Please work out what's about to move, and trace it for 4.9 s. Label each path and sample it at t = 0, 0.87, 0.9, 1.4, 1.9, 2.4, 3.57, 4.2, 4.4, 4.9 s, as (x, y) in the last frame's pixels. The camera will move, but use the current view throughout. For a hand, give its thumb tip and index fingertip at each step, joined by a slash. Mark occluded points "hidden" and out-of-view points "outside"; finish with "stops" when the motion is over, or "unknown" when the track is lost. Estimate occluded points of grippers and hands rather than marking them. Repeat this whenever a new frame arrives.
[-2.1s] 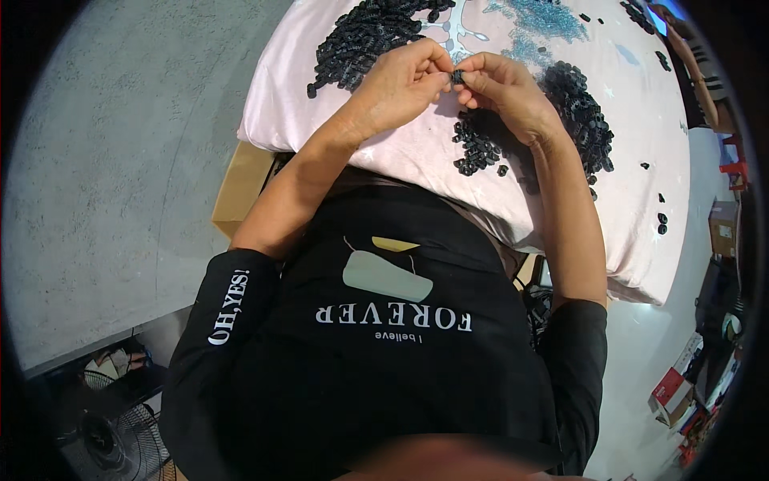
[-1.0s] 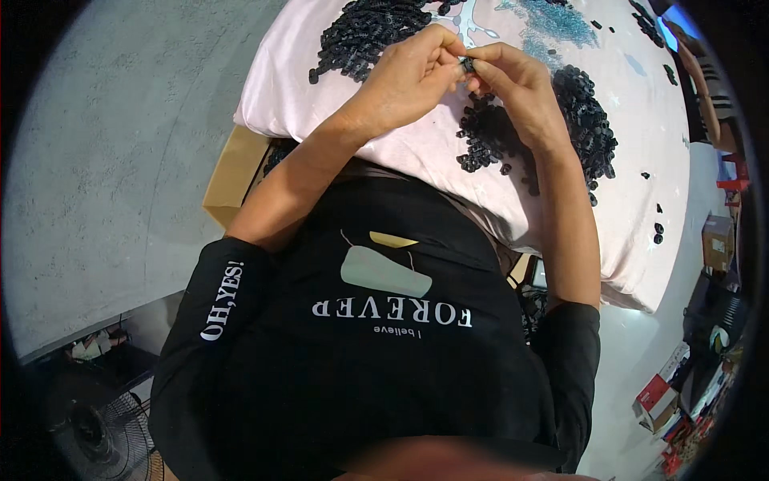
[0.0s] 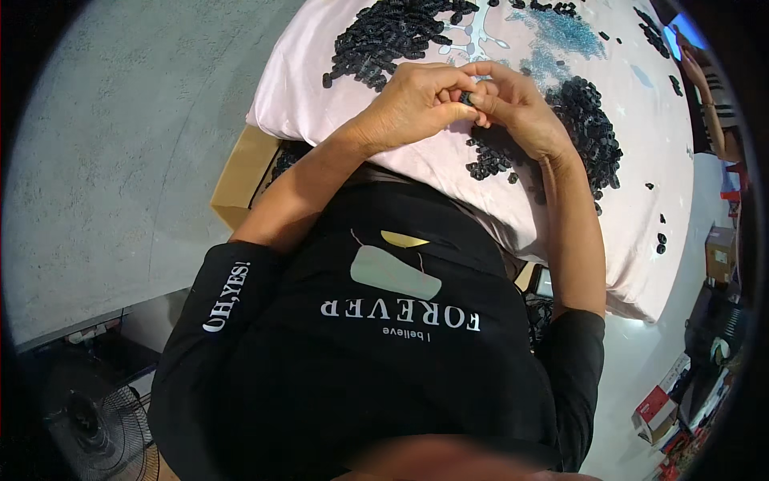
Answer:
small black plastic buckle: hidden hidden hidden hidden hidden hidden (506, 66) (482, 84) (487, 78) (488, 77)
left hand: (472, 112)/(474, 95) (488, 94)/(492, 91) (491, 96)/(495, 92) (498, 108)/(503, 106) (519, 128)/(524, 120) (513, 133)/(517, 124) (448, 90)/(447, 87) (465, 80)/(461, 79) (463, 83)/(461, 81) (442, 123)/(444, 119)
right hand: (470, 92)/(460, 75) (544, 59)/(533, 50) (545, 58)/(536, 48) (550, 57)/(547, 42) (554, 59)/(546, 44) (543, 60)/(533, 45) (510, 65)/(502, 62) (488, 83)/(479, 80) (493, 78)/(483, 75) (494, 76)/(485, 73)

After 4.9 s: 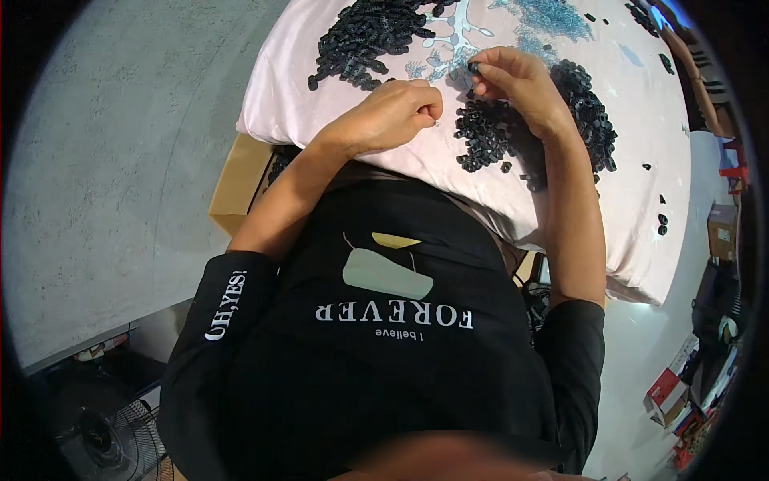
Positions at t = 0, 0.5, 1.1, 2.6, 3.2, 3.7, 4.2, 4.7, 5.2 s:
small black plastic buckle: (473, 67) (462, 77) (465, 78) (464, 73) (460, 76) (461, 70) (459, 87) (432, 54) hidden
left hand: (430, 116)/(432, 112) (446, 82)/(445, 79) (457, 75)/(453, 77) (451, 74)/(455, 68) (446, 77)/(447, 74) (451, 74)/(453, 66) (458, 104)/(469, 83) (436, 70)/(434, 53) (410, 44)/(410, 36)
right hand: (479, 66)/(470, 63) (469, 75)/(460, 75) (471, 75)/(460, 74) (473, 71)/(462, 68) (466, 74)/(458, 72) (467, 68)/(454, 63) (461, 80)/(450, 61) (483, 65)/(473, 58) (506, 83)/(484, 79)

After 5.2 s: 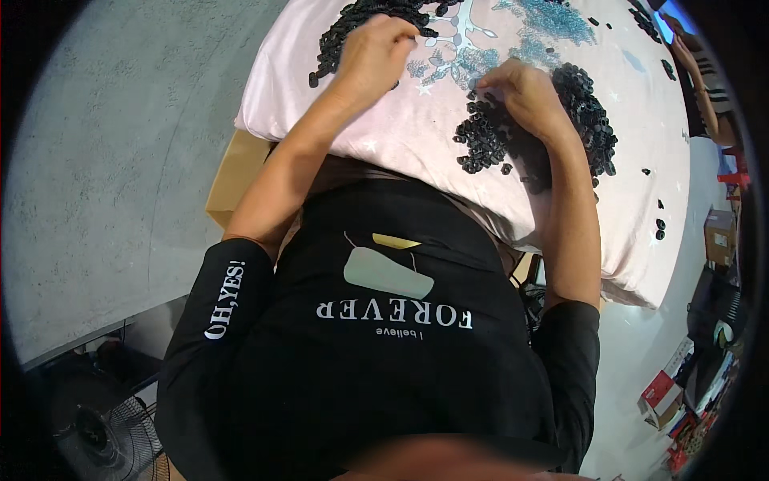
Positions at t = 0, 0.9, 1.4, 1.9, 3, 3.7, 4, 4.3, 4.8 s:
left hand: (412, 43)/(412, 34) (478, 119)/(487, 110) (499, 120)/(506, 110) (532, 146)/(550, 127) (521, 149)/(534, 137) (495, 123)/(502, 108) (502, 126)/(508, 110) (483, 99)/(488, 79) (454, 65)/(454, 53)
right hand: (507, 84)/(486, 79) (508, 86)/(492, 80) (591, 40)/(580, 22) (585, 41)/(573, 24) (571, 36)/(562, 25) (552, 37)/(544, 28) (538, 42)/(527, 32) (515, 54)/(504, 56) (498, 58)/(493, 54)

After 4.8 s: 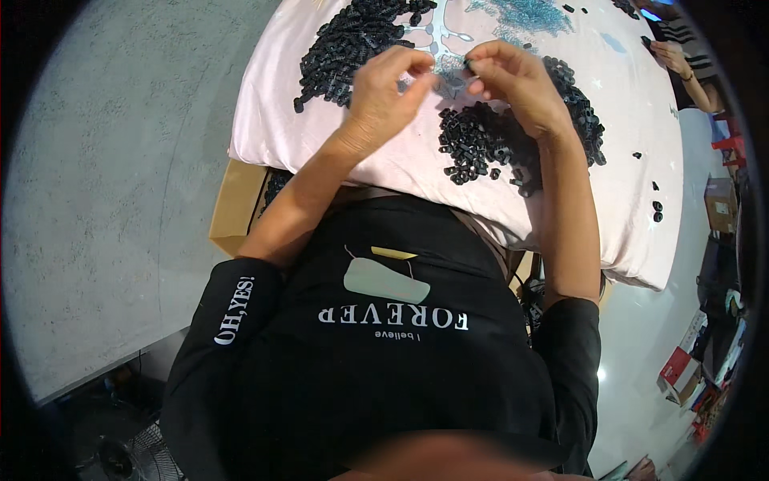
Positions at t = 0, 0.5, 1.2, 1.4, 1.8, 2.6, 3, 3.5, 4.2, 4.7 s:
small black plastic buckle: (469, 64) (479, 54) (473, 58) (469, 63) (462, 66) (454, 77) (455, 79) (464, 66) (465, 65) (458, 74)
tiny black plastic insert: hidden hidden hidden hidden hidden hidden hidden (445, 109) (445, 109) (440, 83)
left hand: (431, 77)/(430, 65) (431, 93)/(437, 91) (434, 95)/(433, 88) (436, 98)/(431, 94) (425, 82)/(421, 79) (438, 78)/(440, 72) (442, 82)/(443, 75) (435, 91)/(438, 87) (438, 108)/(440, 103) (430, 88)/(436, 86)
right hand: (474, 64)/(469, 59) (482, 56)/(475, 48) (479, 62)/(468, 54) (474, 65)/(463, 57) (468, 69)/(456, 60) (463, 75)/(450, 71) (464, 77)/(454, 76) (474, 67)/(464, 64) (474, 66)/(464, 60) (467, 73)/(457, 68)

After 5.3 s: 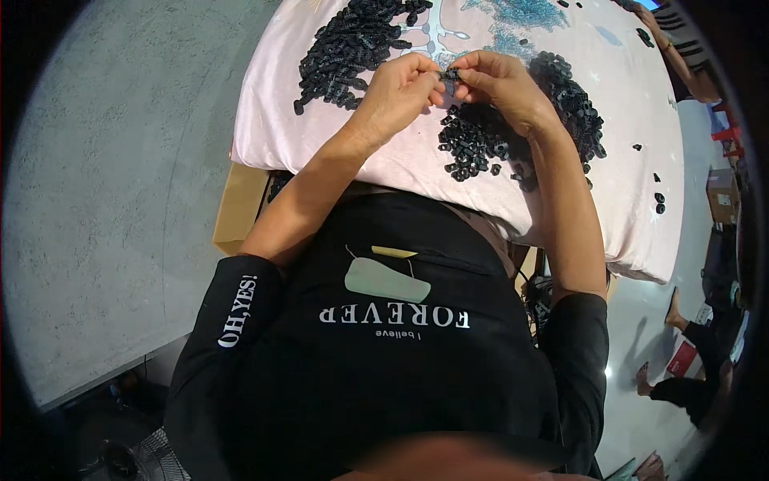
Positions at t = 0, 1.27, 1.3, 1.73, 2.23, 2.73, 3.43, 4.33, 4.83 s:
small black plastic buckle: (452, 73) (449, 71) (449, 72) (447, 72) (442, 72) (445, 66) (442, 73) (444, 77) (440, 85)
left hand: (436, 74)/(441, 75) (434, 71)/(440, 72) (434, 71)/(439, 72) (434, 72)/(439, 74) (431, 72)/(434, 73) (428, 64)/(433, 65) (430, 71)/(432, 75) (435, 84)/(434, 76) (446, 100)/(453, 74)

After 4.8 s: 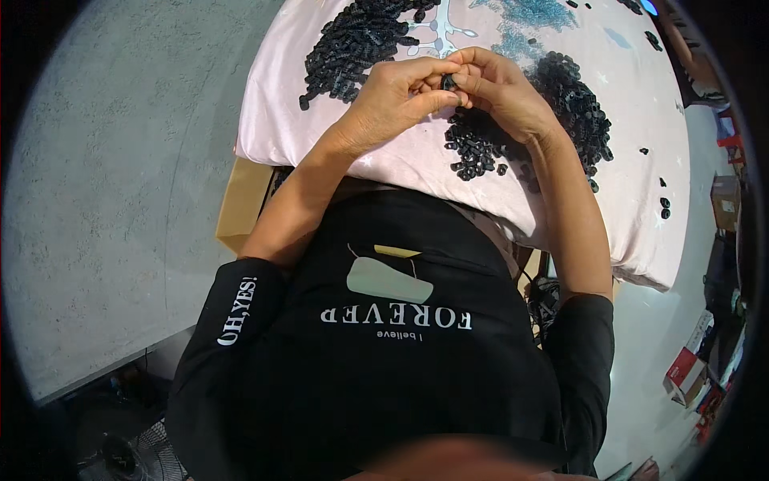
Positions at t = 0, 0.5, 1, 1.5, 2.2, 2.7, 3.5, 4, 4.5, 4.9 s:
small black plastic buckle: (448, 82) (463, 64) (454, 68) (451, 69) (449, 72) (455, 65) (453, 68) (450, 70) (452, 65) (453, 62)
left hand: (454, 97)/(461, 72) (434, 75)/(438, 68) (439, 73)/(441, 64) (436, 69)/(440, 63) (437, 76)/(437, 74) (438, 70)/(436, 67) (438, 71)/(438, 68) (441, 78)/(440, 76) (439, 70)/(440, 69) (441, 71)/(447, 61)
right hand: (455, 73)/(446, 67) (469, 66)/(455, 59) (461, 70)/(450, 62) unknown

